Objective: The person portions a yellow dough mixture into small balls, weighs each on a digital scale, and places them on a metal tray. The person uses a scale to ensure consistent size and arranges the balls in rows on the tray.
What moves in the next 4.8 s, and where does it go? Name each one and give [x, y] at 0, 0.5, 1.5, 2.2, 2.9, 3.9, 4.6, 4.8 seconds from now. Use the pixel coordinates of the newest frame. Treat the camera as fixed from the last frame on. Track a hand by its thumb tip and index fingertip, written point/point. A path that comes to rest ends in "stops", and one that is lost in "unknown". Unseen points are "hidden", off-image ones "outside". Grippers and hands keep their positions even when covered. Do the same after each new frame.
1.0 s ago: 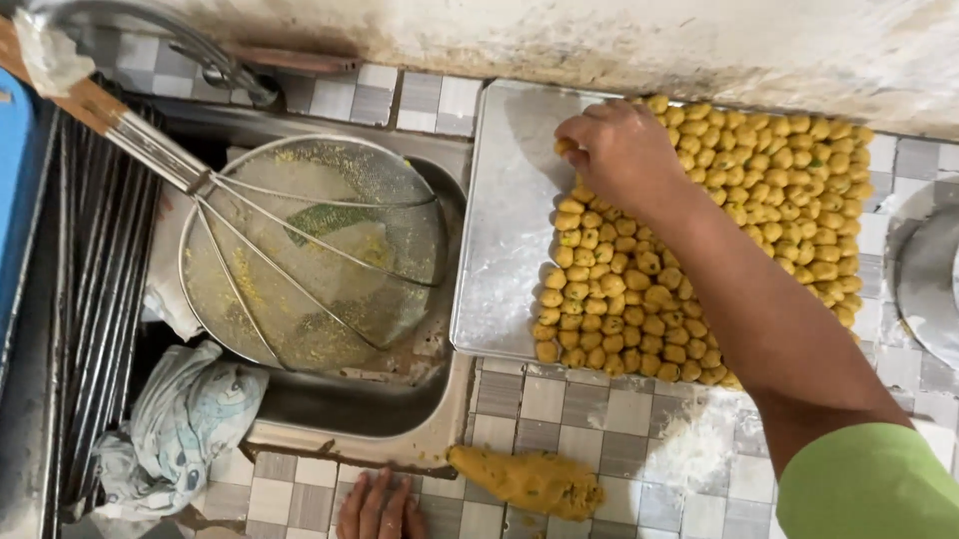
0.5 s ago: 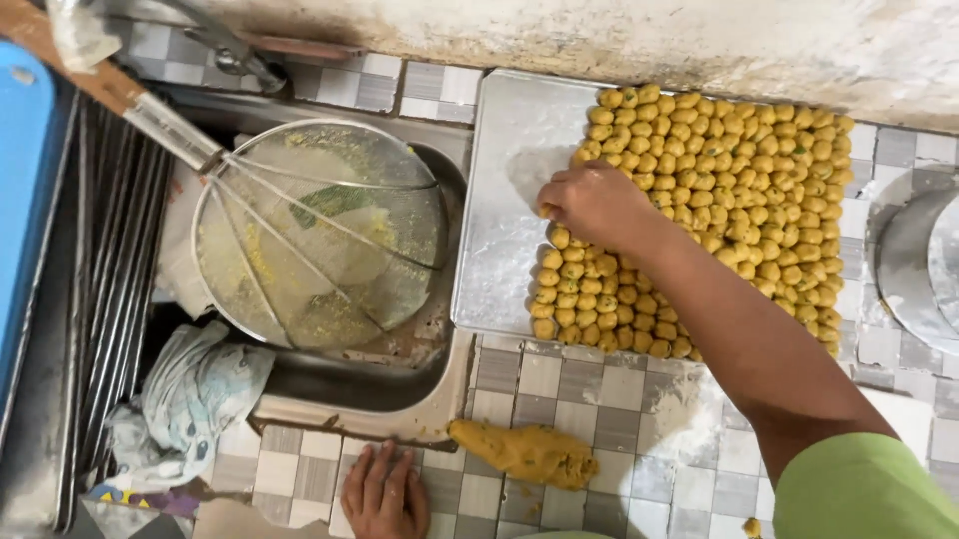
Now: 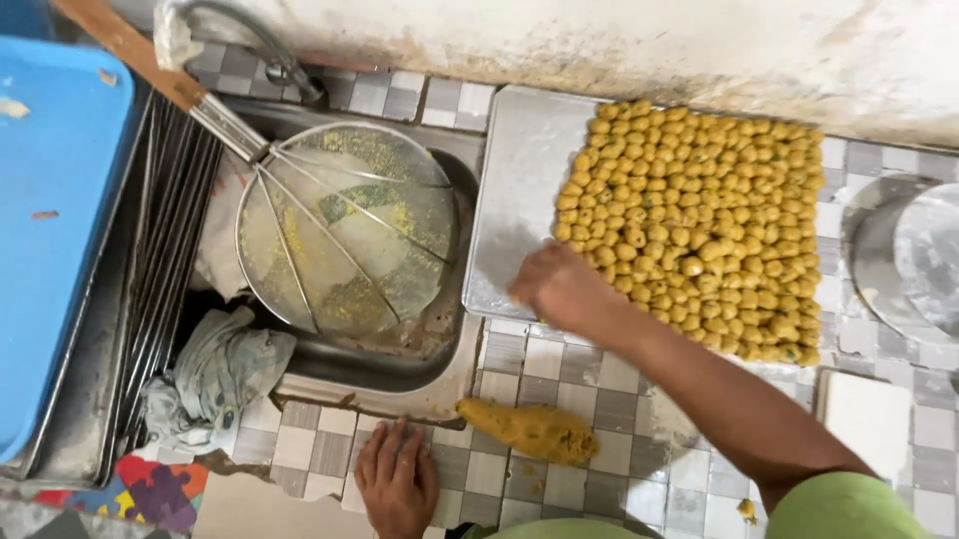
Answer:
small yellow dough ball: [541, 255] [534, 309] hidden hidden hidden hidden hidden hidden
small yellow dough ball: hidden hidden [703, 267] [652, 259] [529, 275] hidden hidden [545, 278]
small yellow dough ball: hidden hidden [612, 261] [538, 297] hidden hidden hidden [533, 295]
left hand: [423, 445]/[422, 431] [422, 449]/[426, 436] [611, 286]/[607, 255] [537, 302]/[537, 289] [512, 267]/[510, 256] [597, 254]/[598, 225] [613, 235]/[605, 221] [560, 235]/[549, 226]
right hand: [528, 286]/[516, 289] [683, 268]/[658, 238] [704, 288]/[717, 271] [639, 277]/[647, 245] [531, 301]/[541, 282] [686, 275]/[701, 224] [722, 281]/[736, 262] [738, 278]/[741, 255]

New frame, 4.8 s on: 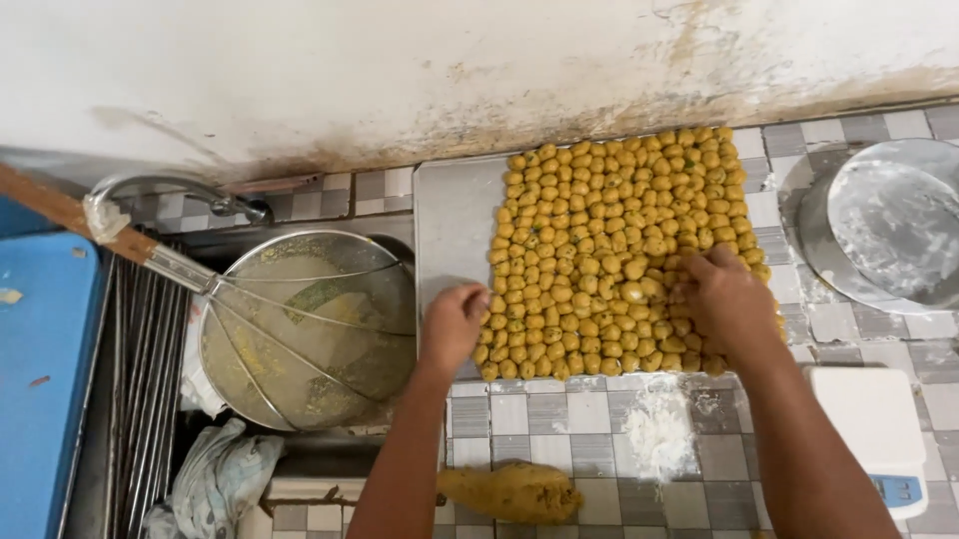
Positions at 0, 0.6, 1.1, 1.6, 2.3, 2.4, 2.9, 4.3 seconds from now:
left hand: [487, 293]/[479, 286] [467, 314]/[458, 289] [570, 309]/[570, 293] [488, 268]/[476, 262] [464, 280]/[453, 251] [480, 277]/[470, 247] [529, 273]/[522, 245] [530, 265]/[523, 239]
right hand: [685, 292]/[682, 268] [486, 292]/[488, 282] [598, 305]/[589, 267] [603, 290]/[594, 281] [481, 269]/[481, 254] [526, 282]/[509, 252] [593, 318]/[594, 298] [605, 295]/[595, 266]

